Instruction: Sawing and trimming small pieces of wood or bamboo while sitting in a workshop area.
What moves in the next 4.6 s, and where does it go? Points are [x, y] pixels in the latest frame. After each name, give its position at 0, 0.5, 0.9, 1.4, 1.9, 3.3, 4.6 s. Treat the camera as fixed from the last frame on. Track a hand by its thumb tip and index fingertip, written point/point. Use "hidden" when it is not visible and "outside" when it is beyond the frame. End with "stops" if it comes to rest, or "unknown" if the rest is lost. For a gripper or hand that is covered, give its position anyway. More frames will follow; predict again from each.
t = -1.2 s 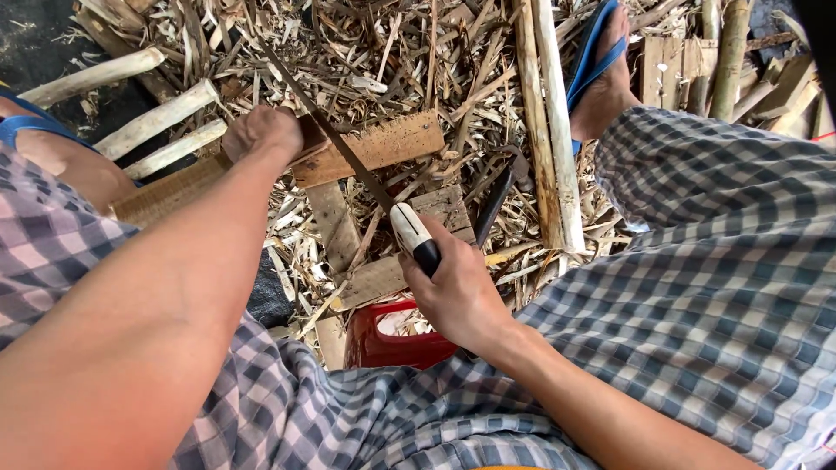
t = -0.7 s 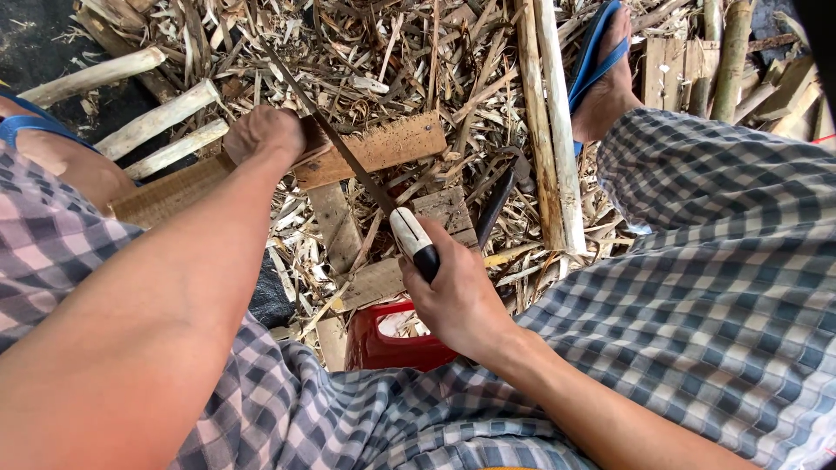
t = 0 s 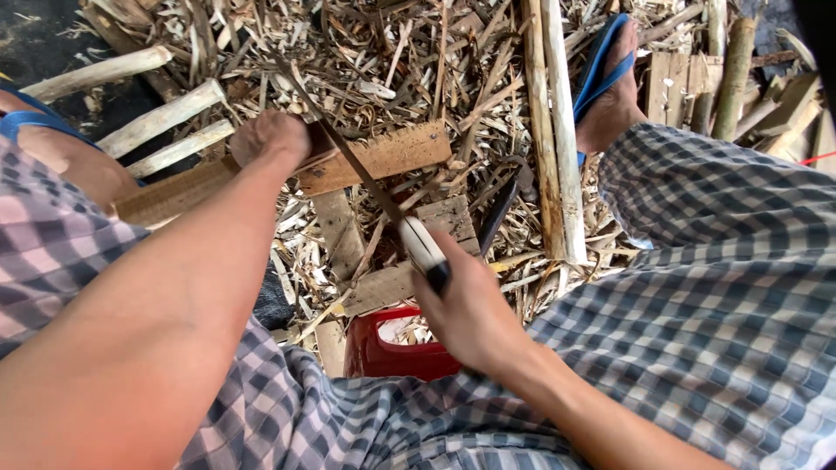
hand saw with black and white handle: [406, 226] [410, 236] [386, 194] [375, 187] [367, 183] [373, 180] [408, 189]
long flat wooden slat: [212, 181] [221, 189] [236, 191] [230, 191] [221, 192] [232, 196] [221, 184]
left hand: [267, 112]/[262, 119] [279, 131]/[291, 151] [292, 131]/[290, 136] [285, 135]/[293, 153] [279, 135]/[287, 148] [283, 140]/[294, 155] [251, 159]/[263, 166]
right hand: [410, 270]/[409, 237] [417, 286]/[416, 241] [387, 244]/[388, 220] [376, 236]/[376, 211] [373, 235]/[374, 208] [374, 234]/[376, 208] [411, 244]/[406, 213]

